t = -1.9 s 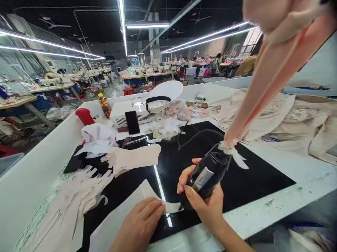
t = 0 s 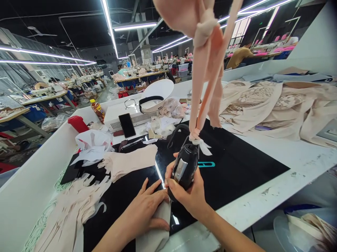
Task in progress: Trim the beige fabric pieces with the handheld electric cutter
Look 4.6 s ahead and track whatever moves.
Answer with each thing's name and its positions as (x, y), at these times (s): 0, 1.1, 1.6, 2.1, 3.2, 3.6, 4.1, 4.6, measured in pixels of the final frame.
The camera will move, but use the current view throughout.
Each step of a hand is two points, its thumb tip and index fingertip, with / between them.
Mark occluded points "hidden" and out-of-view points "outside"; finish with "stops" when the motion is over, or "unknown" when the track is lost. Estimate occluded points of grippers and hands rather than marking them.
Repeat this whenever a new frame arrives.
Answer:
black handheld electric cutter: (184, 168) (186, 184) (184, 187) (193, 173) hidden (174, 163) (168, 165) (174, 168)
beige fabric piece: (155, 231) (151, 241) (151, 242) (158, 226) (166, 227) (165, 225) (163, 228) (162, 229)
left hand: (169, 234)/(172, 201) (171, 235)/(176, 192) (169, 227)/(173, 195) (161, 235)/(166, 226) (160, 214)/(164, 207) (159, 212)/(164, 208) (158, 213)/(164, 208) (156, 214)/(163, 210)
right hand: (166, 178)/(176, 166) (165, 194)/(174, 172) (164, 196)/(172, 176) (173, 182)/(181, 160) unknown

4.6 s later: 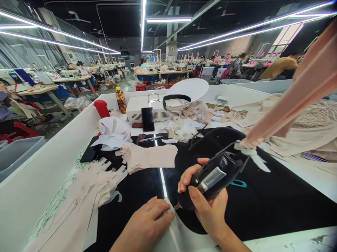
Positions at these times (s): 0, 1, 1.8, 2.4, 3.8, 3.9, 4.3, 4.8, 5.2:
black handheld electric cutter: (212, 178) (224, 192) (257, 206) (231, 202) (288, 229) (296, 234) (298, 230) (275, 222) (256, 214)
beige fabric piece: (175, 237) (171, 243) (155, 238) (150, 236) stops
left hand: (170, 219)/(176, 216) (169, 226)/(177, 220) (178, 235)/(182, 230) (176, 237)/(181, 228) (181, 246)/(188, 234) (182, 247)/(189, 234) (179, 247)/(187, 234) (177, 244)/(189, 233) (179, 243)/(190, 233)
right hand: (189, 181)/(199, 164) (190, 191)/(202, 173) (210, 201)/(223, 179) (189, 198)/(205, 186) (224, 219)/(236, 195) (226, 224)/(239, 197) (229, 221)/(239, 197) (219, 211)/(228, 204) (206, 204)/(222, 186)

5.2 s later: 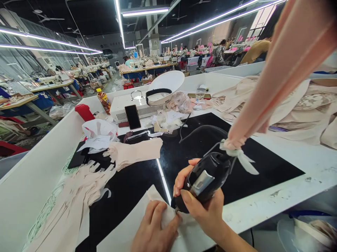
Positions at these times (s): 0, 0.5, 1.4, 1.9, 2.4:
black handheld electric cutter: (204, 181) (197, 179) (199, 166) (199, 127) (199, 127)
beige fabric piece: (143, 224) (143, 225) (150, 216) (167, 191) (134, 176)
left hand: (169, 223)/(179, 213) (172, 223)/(179, 214) (167, 209)/(171, 201) (159, 186)/(162, 188) (123, 158)/(129, 153)
right hand: (178, 183)/(190, 166) (175, 183)/(186, 165) (179, 171)/(191, 154) unknown

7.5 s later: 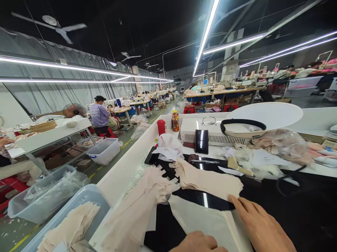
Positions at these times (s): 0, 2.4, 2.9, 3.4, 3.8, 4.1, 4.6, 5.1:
beige fabric piece: (211, 224) (202, 233) (200, 232) stops

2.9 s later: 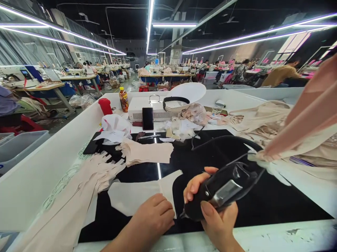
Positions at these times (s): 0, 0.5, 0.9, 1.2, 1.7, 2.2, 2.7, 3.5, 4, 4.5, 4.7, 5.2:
black handheld electric cutter: (224, 190) (220, 192) (220, 192) (220, 192) (220, 192) (220, 191) (217, 187) (215, 188) (215, 187) (228, 168) (222, 166) (219, 166)
beige fabric piece: (143, 197) (142, 196) (142, 196) (142, 196) (143, 196) (144, 196) (143, 196) (143, 196) (143, 196) (138, 203) (136, 206) (133, 204)
left hand: (177, 217)/(173, 219) (174, 211)/(174, 217) (174, 209)/(173, 211) (176, 210)/(176, 214) (174, 212)/(175, 215) (172, 214)/(175, 216) (173, 213)/(175, 216) (173, 212)/(176, 215) (172, 217)/(174, 218) unknown
right hand: (203, 197)/(207, 172) (197, 199)/(202, 175) (197, 200)/(203, 175) (196, 200)/(203, 177) (197, 199)/(202, 176) (198, 200)/(202, 176) (195, 194)/(201, 172) (193, 194)/(200, 173) (194, 194)/(200, 172) (207, 170)/(216, 158) (202, 170)/(211, 157) (196, 169)/(206, 158)

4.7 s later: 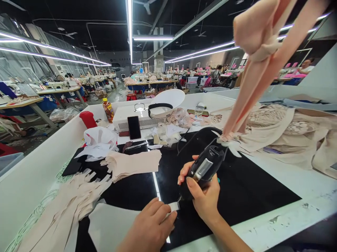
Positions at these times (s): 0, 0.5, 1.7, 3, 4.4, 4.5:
left hand: (172, 220)/(177, 215) (175, 218)/(177, 207) (173, 217)/(177, 206) (163, 217)/(171, 212) (165, 219)/(174, 215) (163, 218)/(172, 211)

